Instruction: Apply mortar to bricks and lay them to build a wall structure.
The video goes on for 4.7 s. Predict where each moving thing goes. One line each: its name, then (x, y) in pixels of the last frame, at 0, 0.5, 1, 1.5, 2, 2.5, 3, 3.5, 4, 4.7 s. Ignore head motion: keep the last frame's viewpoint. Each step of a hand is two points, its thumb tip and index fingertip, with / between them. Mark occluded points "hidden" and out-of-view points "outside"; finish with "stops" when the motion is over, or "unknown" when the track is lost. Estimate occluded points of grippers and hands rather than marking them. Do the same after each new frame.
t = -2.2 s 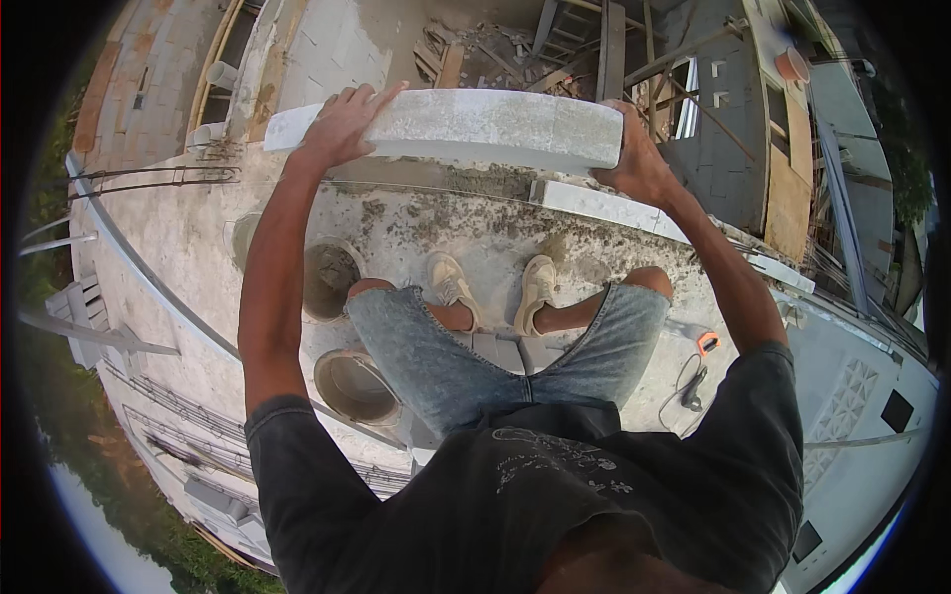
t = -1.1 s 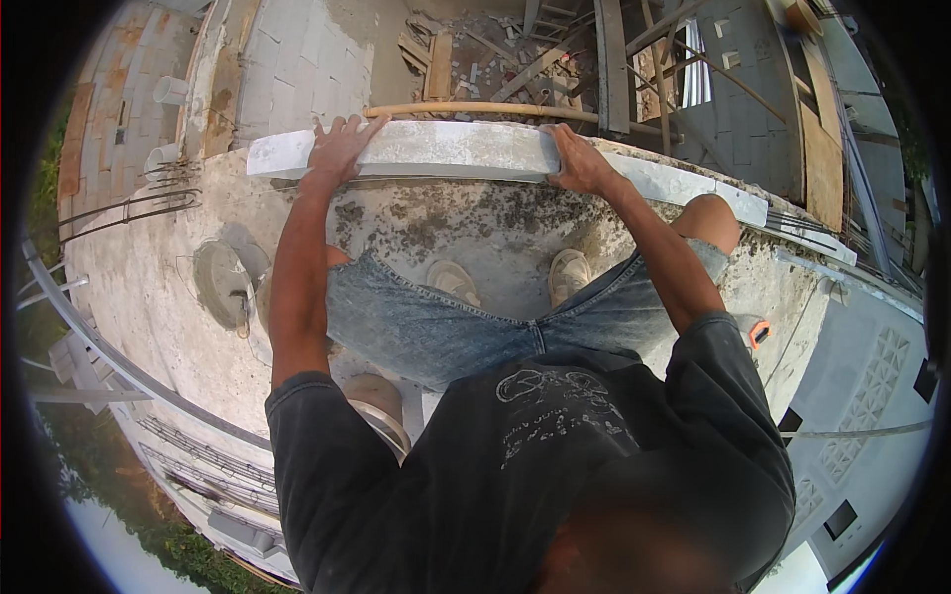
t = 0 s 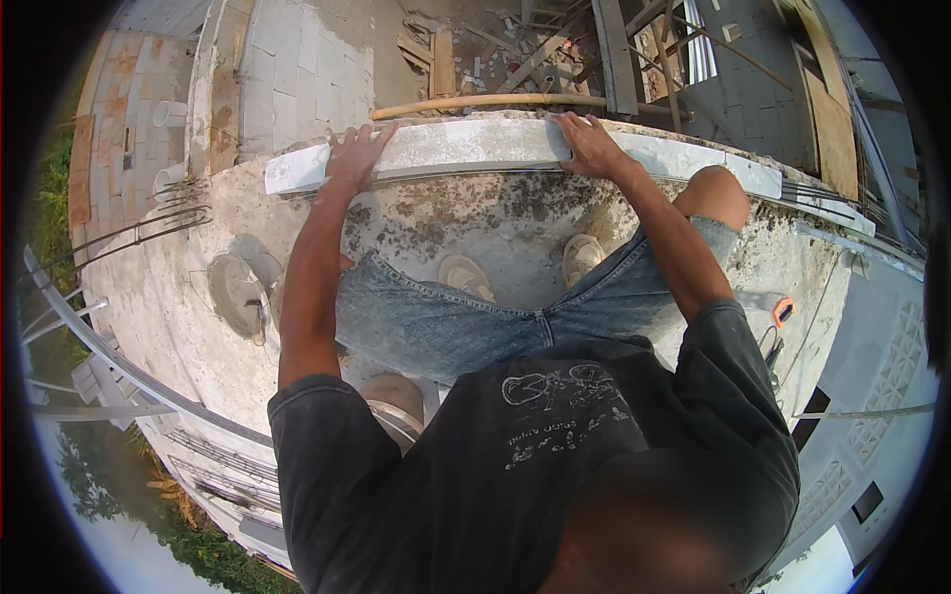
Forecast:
large white concrete block: (431, 148) (430, 150) (418, 154) (403, 159) (402, 155) (408, 155) (396, 158) stops
left hand: (373, 174)/(395, 123) (367, 176)/(396, 125) (366, 193)/(380, 130) (378, 156)/(410, 124) (376, 160)/(412, 123) (376, 168)/(384, 123) (365, 166)/(379, 127) (378, 165)/(380, 122) (369, 157)/(379, 117) (361, 162)/(383, 124)
right hand: (566, 162)/(555, 119) (567, 169)/(556, 118) (561, 169)/(522, 129) (559, 148)/(526, 123) (557, 147)/(529, 121) (549, 144)/(534, 110) (554, 162)/(511, 123) (534, 160)/(510, 117) (540, 160)/(505, 122) (539, 161)/(496, 124)

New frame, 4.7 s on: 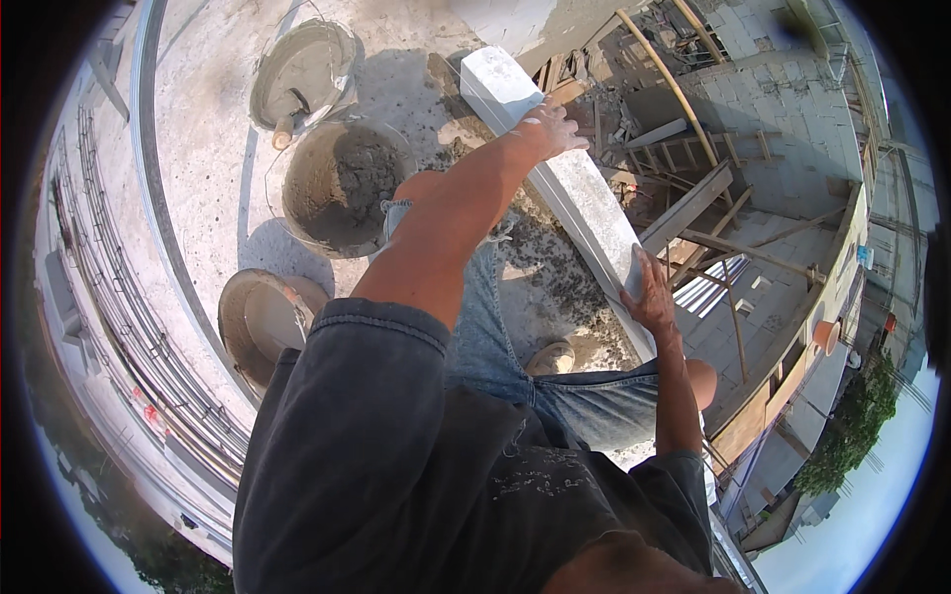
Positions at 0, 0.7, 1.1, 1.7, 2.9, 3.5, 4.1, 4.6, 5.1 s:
large white concrete block: (556, 171) (620, 141) (782, 187) (561, 271) (417, 195) (285, 357) (278, 377) (256, 376) (256, 369)
wooden-handled masonry trowel: (290, 122) (290, 122) (290, 122) (290, 122) (290, 122) (290, 122) (291, 113) (314, 78) (397, 198)
left hand: (541, 143)/(582, 145) (549, 110)/(614, 78) (576, 155)/outside (515, 312)/(445, 281) (433, 266)/(317, 171) (314, 423)/(277, 392) (312, 430)/(290, 414) (293, 431)/(268, 416) (289, 430)/(257, 408)
right hand: (626, 292)/(640, 247) (720, 276)/(755, 220) unknown

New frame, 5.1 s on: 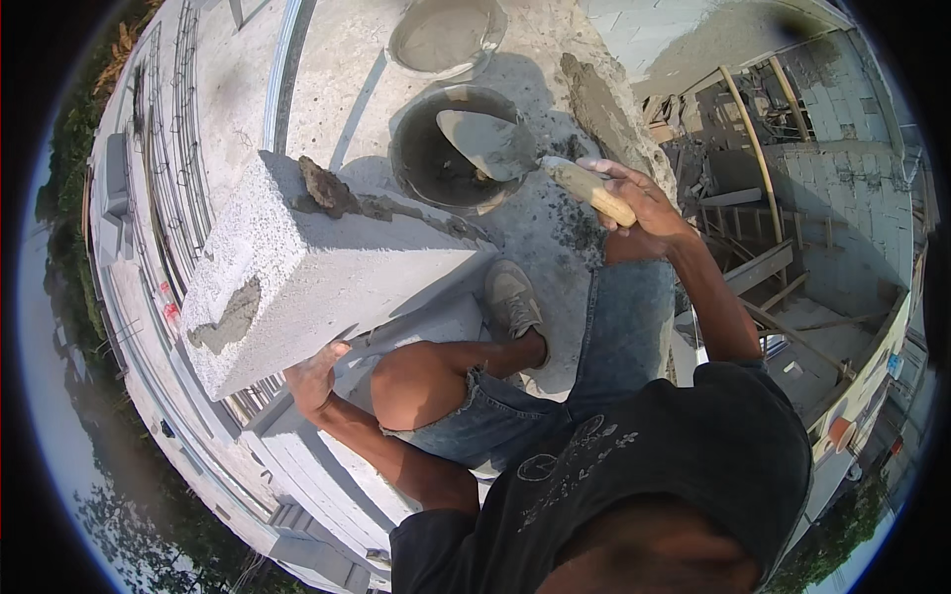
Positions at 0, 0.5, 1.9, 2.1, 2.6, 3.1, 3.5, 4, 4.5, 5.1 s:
large white concrete block: (327, 275) (329, 269) (328, 256) (330, 258) (331, 252) (336, 252) (336, 266) stops
wooden-handled masonry trowel: (528, 159) (481, 139) (556, 145) (668, 125) (644, 152) (667, 129) (681, 197) (666, 167) (717, 170) (702, 173)
left hand: (342, 346)/(310, 317) (345, 343)/(305, 307) (335, 334)/(298, 297) (326, 331)/(295, 296) (315, 329)/(289, 296) (324, 333)/(303, 304) (320, 340)/(299, 308) (320, 337)/(293, 305) stops
right hand: (603, 179)/(581, 164) (512, 157)/(511, 152) (613, 182)/(596, 163) (713, 197)/(701, 172) (653, 183)/(665, 163) (688, 167)/(682, 147) (695, 232)/(689, 217) (694, 190)/(685, 177) (730, 233)/(739, 207) (698, 239)/(716, 208)

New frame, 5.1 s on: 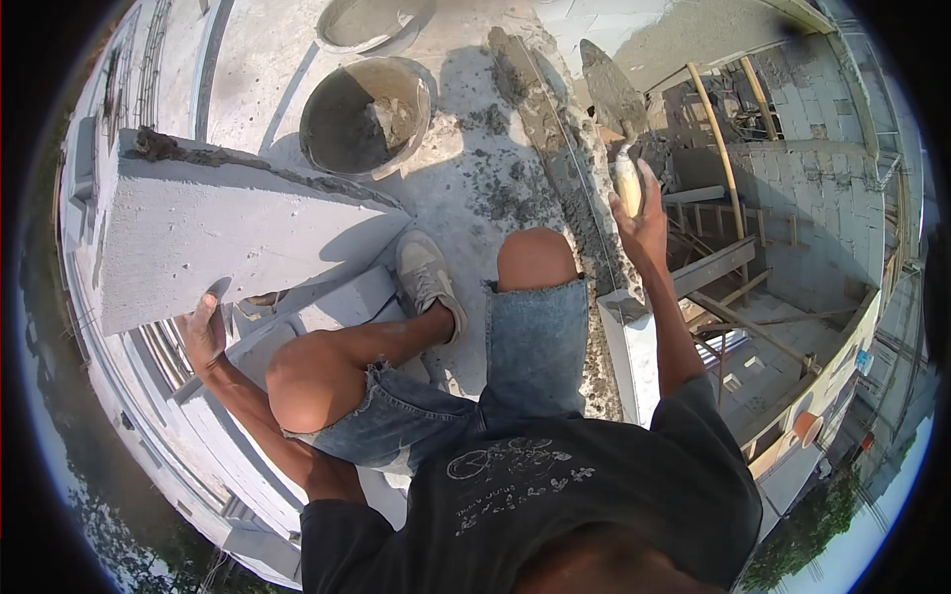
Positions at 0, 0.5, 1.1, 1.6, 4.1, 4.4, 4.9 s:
large white concrete block: (238, 226) (213, 225) (216, 229) (222, 229) hidden (234, 231) (235, 234)
wooden-handled masonry trowel: (620, 126) (379, 110) (379, 136) (379, 123) (585, 125) (602, 166) (526, 157)
left hand: (213, 288)/(201, 263) (224, 293)/(208, 264) stops
right hand: (615, 197)/(637, 163) (403, 97)/(401, 96) (404, 134)/(410, 126) (429, 125)/(425, 117) (609, 128)/(611, 140) (621, 174)/(624, 166) (535, 171)/(534, 172)

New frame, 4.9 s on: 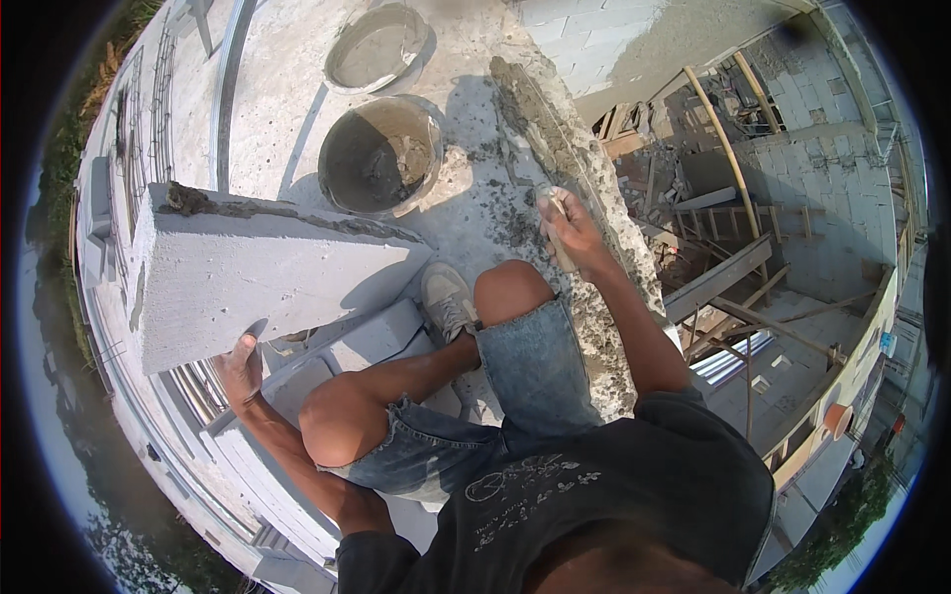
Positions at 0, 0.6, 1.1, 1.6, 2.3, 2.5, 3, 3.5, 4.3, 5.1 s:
large white concrete block: (264, 275) (266, 286) (263, 279) (264, 276) (268, 292) (270, 280) (348, 230) (410, 207) (763, 176) (640, 191)
wooden-handled masonry trowel: (538, 186) (524, 203) (583, 312) (578, 224) (404, 142) (419, 137) stops
left hand: (247, 333)/(233, 308) (245, 335)/(228, 307) (244, 333)/(233, 309) (243, 328)/(239, 311) (278, 351)/(247, 320) (288, 348)/(257, 313) (338, 300)/(322, 267) (375, 286)/(368, 254) outside (576, 101)/(631, 106)
right hand: (547, 199)/(547, 199) (534, 210)/(526, 217) (588, 328)/(593, 324) (574, 259)/(593, 235) (442, 157)/(430, 125) (354, 172)/(324, 88) (356, 284)/(227, 196) (484, 273)/(403, 144) (874, 355)/(913, 314) (682, 313)/(727, 294)

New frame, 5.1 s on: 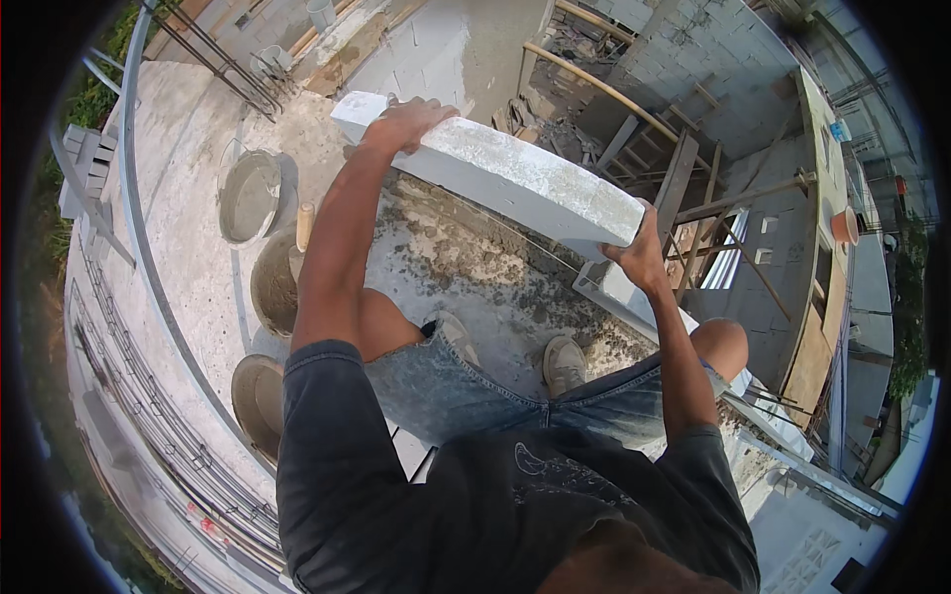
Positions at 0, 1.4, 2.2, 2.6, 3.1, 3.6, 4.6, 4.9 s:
large white concrete block: (498, 175) (488, 201) (495, 205) (493, 207) (488, 203) (475, 200) (502, 212) (489, 206)
left hand: (407, 143)/(452, 115) (427, 153)/(461, 144) (427, 160)/(463, 147) (424, 193)/(467, 153) (422, 176)/(477, 159) (426, 185)/(479, 166) (427, 180)/(469, 158) (428, 186)/(469, 158)
right hand: (605, 245)/(632, 200) (589, 278)/(604, 239) (598, 278)/(618, 234) (585, 296)/(591, 244) (580, 280)/(586, 230) (583, 280)/(591, 233) (625, 222)/(638, 161) (817, 328)/(837, 305)

